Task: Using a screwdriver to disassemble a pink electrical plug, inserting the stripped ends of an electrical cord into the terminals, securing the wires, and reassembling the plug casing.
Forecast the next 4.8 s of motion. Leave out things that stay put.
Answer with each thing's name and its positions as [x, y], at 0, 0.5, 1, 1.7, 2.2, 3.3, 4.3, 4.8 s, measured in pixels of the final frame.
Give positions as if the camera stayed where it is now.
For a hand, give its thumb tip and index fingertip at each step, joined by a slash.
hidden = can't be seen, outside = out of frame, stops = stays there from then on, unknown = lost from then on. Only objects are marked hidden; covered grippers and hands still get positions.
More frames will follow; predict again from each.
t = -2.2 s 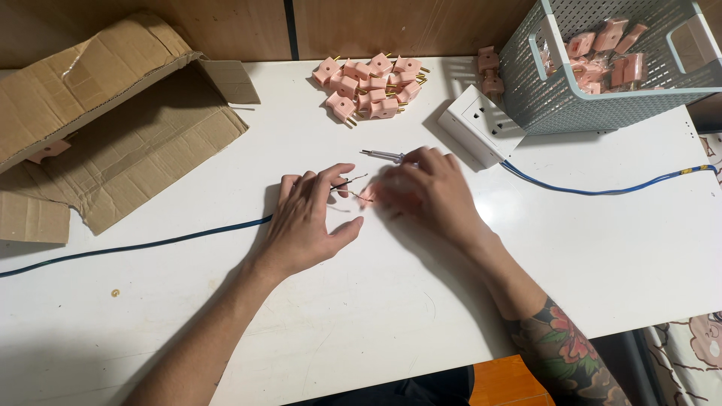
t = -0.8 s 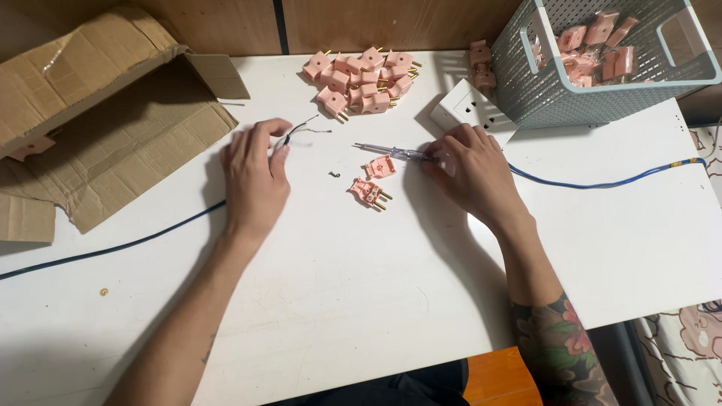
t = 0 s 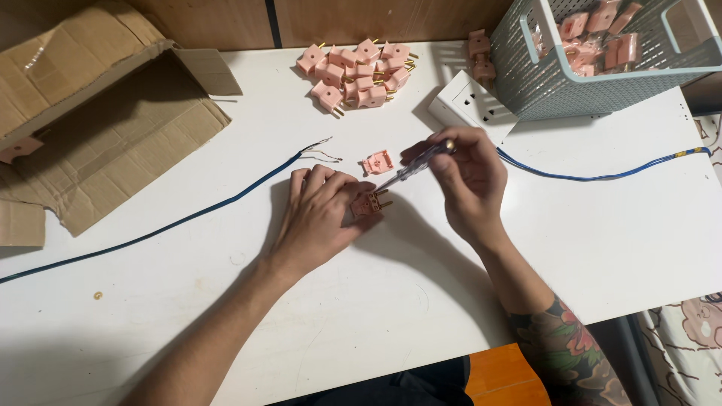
clear-handled screwdriver: [415, 166] [401, 179] [395, 187] [387, 191] [390, 191] [392, 187] [398, 175] [394, 177]
right hand: [429, 156]/[432, 140] [398, 182]/[406, 162] [397, 193]/[401, 173] [393, 193]/[389, 176] [396, 196]/[391, 173] [403, 185]/[394, 158] [412, 165]/[422, 143] [408, 172]/[414, 151]

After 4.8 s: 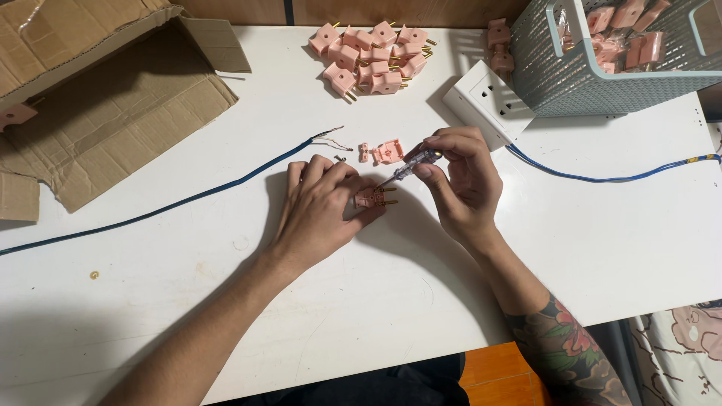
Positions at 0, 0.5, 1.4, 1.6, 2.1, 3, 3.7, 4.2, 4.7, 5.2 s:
clear-handled screwdriver: [408, 168] [405, 172] [403, 176] [402, 176] [406, 172] [406, 166] [405, 176] [407, 185] stops
right hand: [423, 163]/[431, 142] [425, 168]/[421, 147] [413, 177]/[411, 146] [406, 180]/[408, 150] [414, 175]/[411, 139] [415, 169]/[430, 120] [402, 185]/[417, 156] [404, 194]/[418, 168] [401, 197]/[403, 150] [408, 185]/[407, 154]

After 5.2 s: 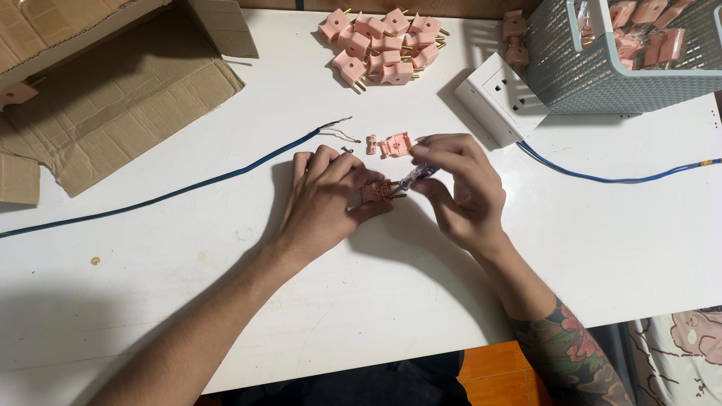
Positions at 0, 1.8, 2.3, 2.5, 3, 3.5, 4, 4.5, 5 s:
clear-handled screwdriver: [413, 177] [433, 118] [424, 125] stops
dark blue cord with stripped ends: [175, 194] [175, 194] [173, 197] [173, 198] [189, 207] [182, 208] [181, 218] stops
left hand: [392, 209]/[378, 179] outside [346, 125]/[327, 116] [341, 137]/[332, 138] [379, 206]/[356, 185] [372, 204]/[359, 192] [371, 197]/[358, 203] [368, 188]/[354, 199] [366, 183]/[347, 198]
right hand: [418, 179]/[420, 147] [452, 137]/[451, 119] [406, 187]/[401, 177] [398, 194]/[399, 182] [401, 194]/[404, 182] [397, 192]/[398, 185] [395, 191]/[392, 186] [388, 188]/[381, 183] [384, 183]/[377, 177]

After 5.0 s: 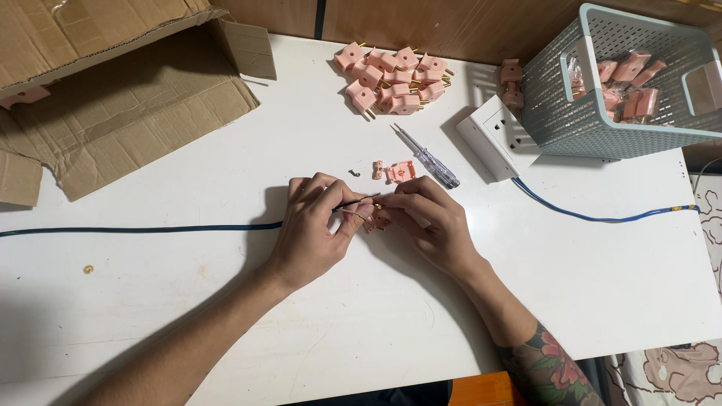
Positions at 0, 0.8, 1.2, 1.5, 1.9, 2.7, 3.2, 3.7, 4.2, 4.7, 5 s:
clear-handled screwdriver: [425, 157] [425, 157] [425, 157] [425, 157] [425, 157] [425, 157] [425, 157] [429, 158] [454, 169] [429, 190] [428, 191]
dark blue cord with stripped ends: [180, 229] [180, 229] [187, 229] [191, 228] [195, 228] [201, 225] [204, 224] [202, 226] stops
left hand: [369, 207]/[350, 221] [367, 204]/[355, 223] [369, 207]/[359, 223] [369, 209]/[361, 223] [373, 212]/[363, 221] [368, 222]/[378, 207] [369, 222]/[375, 215] [369, 223]/[377, 207] [383, 234]/[379, 205] [379, 229]/[376, 207] [379, 228]/[377, 206]
right hand: [386, 208]/[380, 202] [393, 202]/[393, 194] [391, 205]/[389, 201] [390, 209]/[387, 203] [389, 213]/[385, 206] [397, 212]/[392, 206] [401, 212]/[396, 210] [438, 173]/[449, 161] [468, 169]/[464, 150] [425, 197]/[433, 176] [420, 199]/[431, 178]

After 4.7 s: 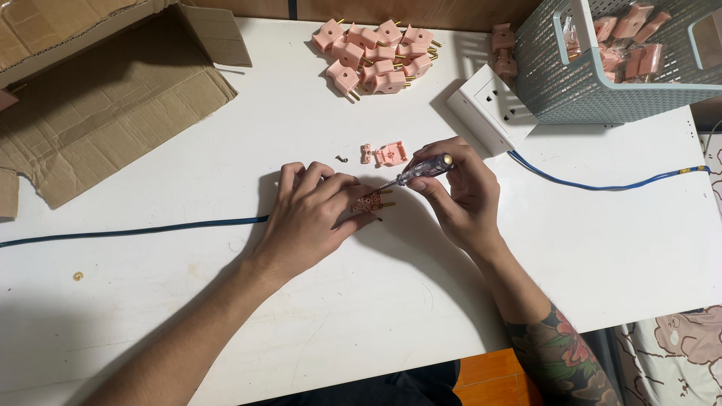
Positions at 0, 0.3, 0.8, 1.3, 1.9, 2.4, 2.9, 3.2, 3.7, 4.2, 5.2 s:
clear-handled screwdriver: [417, 171] [416, 173] [399, 180] [397, 181] [395, 177] [396, 174] [393, 179] stops
right hand: [414, 179]/[422, 157] [409, 181]/[420, 159] [401, 189]/[403, 150] [402, 184]/[401, 150] [401, 184]/[397, 153] [391, 180]/[397, 155] [395, 181]/[392, 154] [401, 180]/[395, 154] [394, 187]/[396, 157] [391, 185]/[394, 160] [390, 180]/[394, 161]

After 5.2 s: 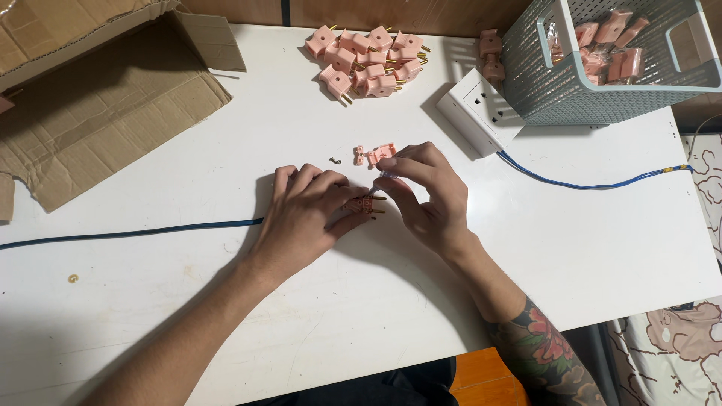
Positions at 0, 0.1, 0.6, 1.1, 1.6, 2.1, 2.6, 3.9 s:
clear-handled screwdriver: [385, 178] [385, 176] [436, 129] [423, 140] stops
left hand: [371, 217]/[364, 193] [371, 217]/[364, 193] [364, 214]/[362, 194] [362, 212]/[355, 213] [367, 226]/[362, 207] [360, 212]/[362, 206] [363, 211]/[358, 211] [356, 201]/[353, 202]
right hand: [383, 180]/[386, 160] [384, 179]/[390, 160] [433, 135]/[453, 128] [389, 201]/[392, 186] [378, 209]/[381, 201] [379, 215]/[381, 209] [382, 212]/[377, 206] [372, 196]/[363, 190]

